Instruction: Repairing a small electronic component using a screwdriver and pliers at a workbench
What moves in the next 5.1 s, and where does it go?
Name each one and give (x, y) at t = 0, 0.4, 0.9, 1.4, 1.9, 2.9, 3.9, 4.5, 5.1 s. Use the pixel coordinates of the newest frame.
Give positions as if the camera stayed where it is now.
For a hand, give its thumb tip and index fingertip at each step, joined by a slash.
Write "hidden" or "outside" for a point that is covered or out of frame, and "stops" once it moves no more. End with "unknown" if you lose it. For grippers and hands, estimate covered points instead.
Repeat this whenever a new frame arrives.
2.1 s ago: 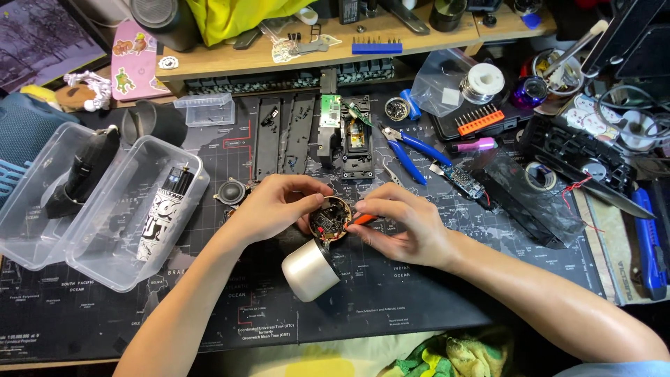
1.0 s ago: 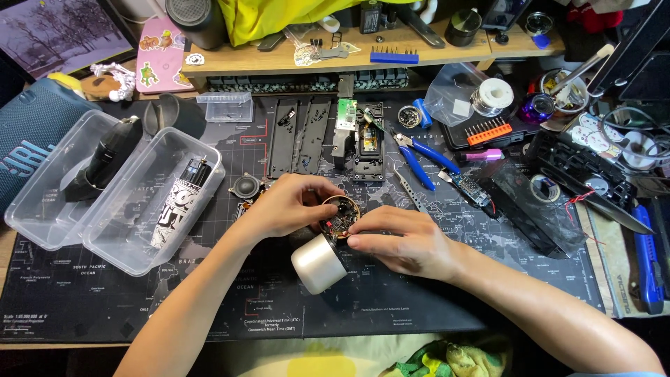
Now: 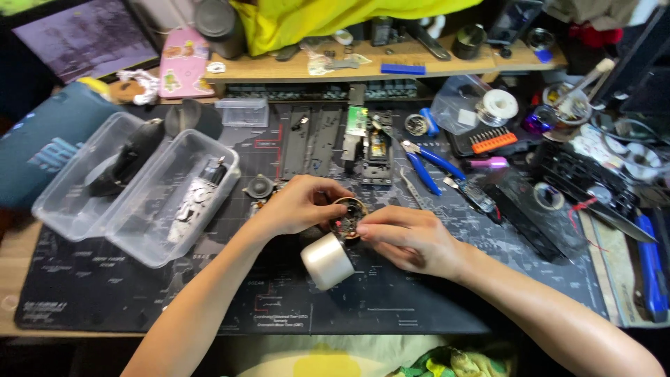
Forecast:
orange and black precision screwdriver: (356, 234) (354, 236) (360, 233) (366, 229) (369, 232) hidden (370, 228) stops
right hand: (372, 239)/(360, 233) (369, 243)/(352, 234) (370, 237)/(361, 227) (372, 236)/(359, 220) (371, 233)/(361, 224) (373, 235)/(364, 229) (374, 232)/(363, 221) (368, 232)/(363, 220) (362, 246)/(356, 241)

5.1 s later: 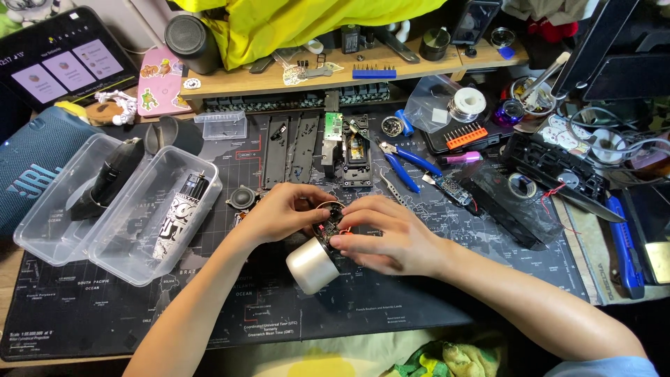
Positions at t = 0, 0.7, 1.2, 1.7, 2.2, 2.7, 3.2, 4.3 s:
right hand: (342, 247)/(335, 242) (351, 234)/(335, 223) (348, 237)/(337, 221) (350, 242)/(339, 215) (349, 235)/(338, 207) (348, 236)/(344, 208) (344, 240)/(334, 218) (350, 239)/(343, 221)

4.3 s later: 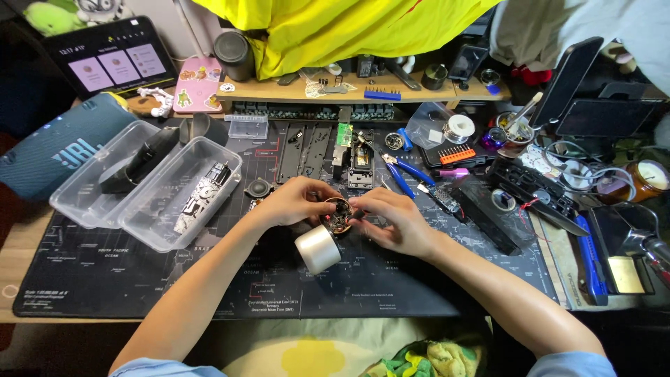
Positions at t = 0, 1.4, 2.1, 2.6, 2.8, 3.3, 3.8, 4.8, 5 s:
orange and black precision screwdriver: (357, 216) (363, 240) (363, 236) (379, 206) (386, 197) (414, 177) (464, 147) (432, 177) (399, 195)
left hand: (334, 212)/(339, 202) (340, 208)/(341, 202) (341, 206)/(343, 201) (336, 206)/(340, 202) (342, 215)/(345, 207) (341, 203)/(339, 201) (363, 189)/(356, 185) (341, 200)/(334, 197) (334, 203)/(333, 199)
right hand: (354, 221)/(350, 202) (353, 234)/(343, 226) (353, 231)/(345, 224) (372, 205)/(368, 178) (374, 199)/(377, 166) (398, 175)/(407, 142) (433, 140)/(447, 118) (394, 171)/(405, 153) (371, 200)/(376, 190)

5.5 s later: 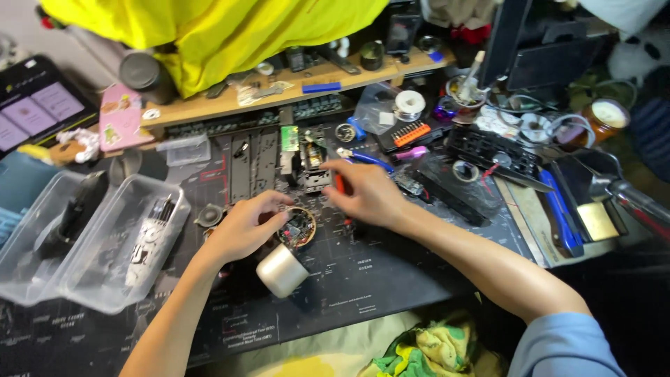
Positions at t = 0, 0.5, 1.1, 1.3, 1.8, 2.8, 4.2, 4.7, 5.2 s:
orange and black precision screwdriver: (342, 197) (324, 214) stops
silver metal tweezers: hidden (347, 183) (318, 210) (315, 223) (310, 227) (316, 217) (315, 214) (316, 216) (317, 219)
right hand: (326, 193)/(321, 169) (345, 194)/(360, 185) (337, 205)/(330, 203) (325, 215)/(328, 212) (318, 222)/(321, 220) (322, 212)/(330, 208) (324, 211)/(325, 206) (325, 215)/(329, 211) (324, 211)/(337, 220)

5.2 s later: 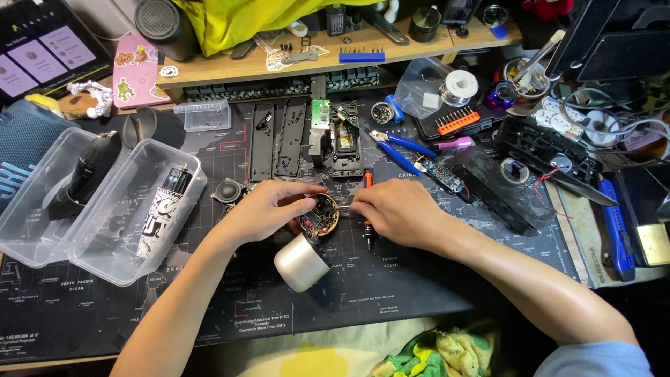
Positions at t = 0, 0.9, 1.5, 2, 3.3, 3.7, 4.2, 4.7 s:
silver metal tweezers: (344, 208) (344, 209) (347, 202) (338, 191) (334, 193) (337, 183) stops
left hand: (314, 201)/(324, 189) (313, 198)/(326, 188) (316, 203)/(329, 191) (313, 216)/(323, 205) (321, 214)/(321, 203) (312, 196)/(324, 189) (309, 195)/(321, 190) (318, 200)/(319, 187)
right hand: (354, 202)/(365, 212) (356, 201)/(359, 215) (361, 200)/(364, 200) (356, 192)/(351, 190) (333, 220)/(325, 212) (337, 207)/(336, 202) (339, 208)/(334, 201) (336, 226)/(328, 191)

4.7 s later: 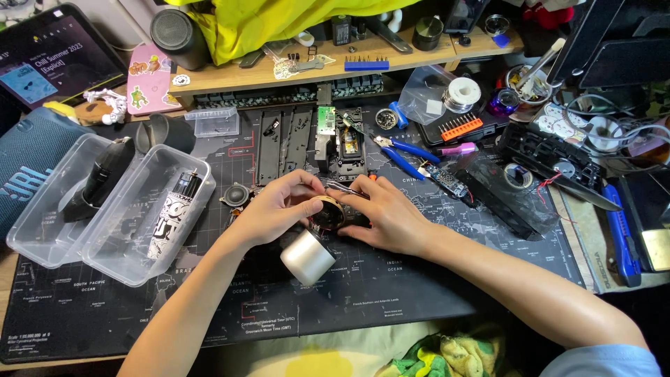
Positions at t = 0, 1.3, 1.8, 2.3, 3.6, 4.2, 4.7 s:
small silver cylindrical speaker with opened round circuit base: (315, 237) (322, 243) (323, 245) (324, 247) (329, 247) stops
silver metal tweezers: (343, 188) (345, 202) (340, 204) (340, 207) (353, 205) stops
left hand: (324, 204)/(324, 191) (323, 211)/(336, 196) (324, 211)/(335, 199) (326, 216)/(335, 201) (328, 223)/(338, 206) stops
right hand: (341, 230)/(334, 194) (358, 206)/(346, 197) (354, 206)/(350, 208) (350, 210)/(349, 213) (353, 208)/(352, 210) stops

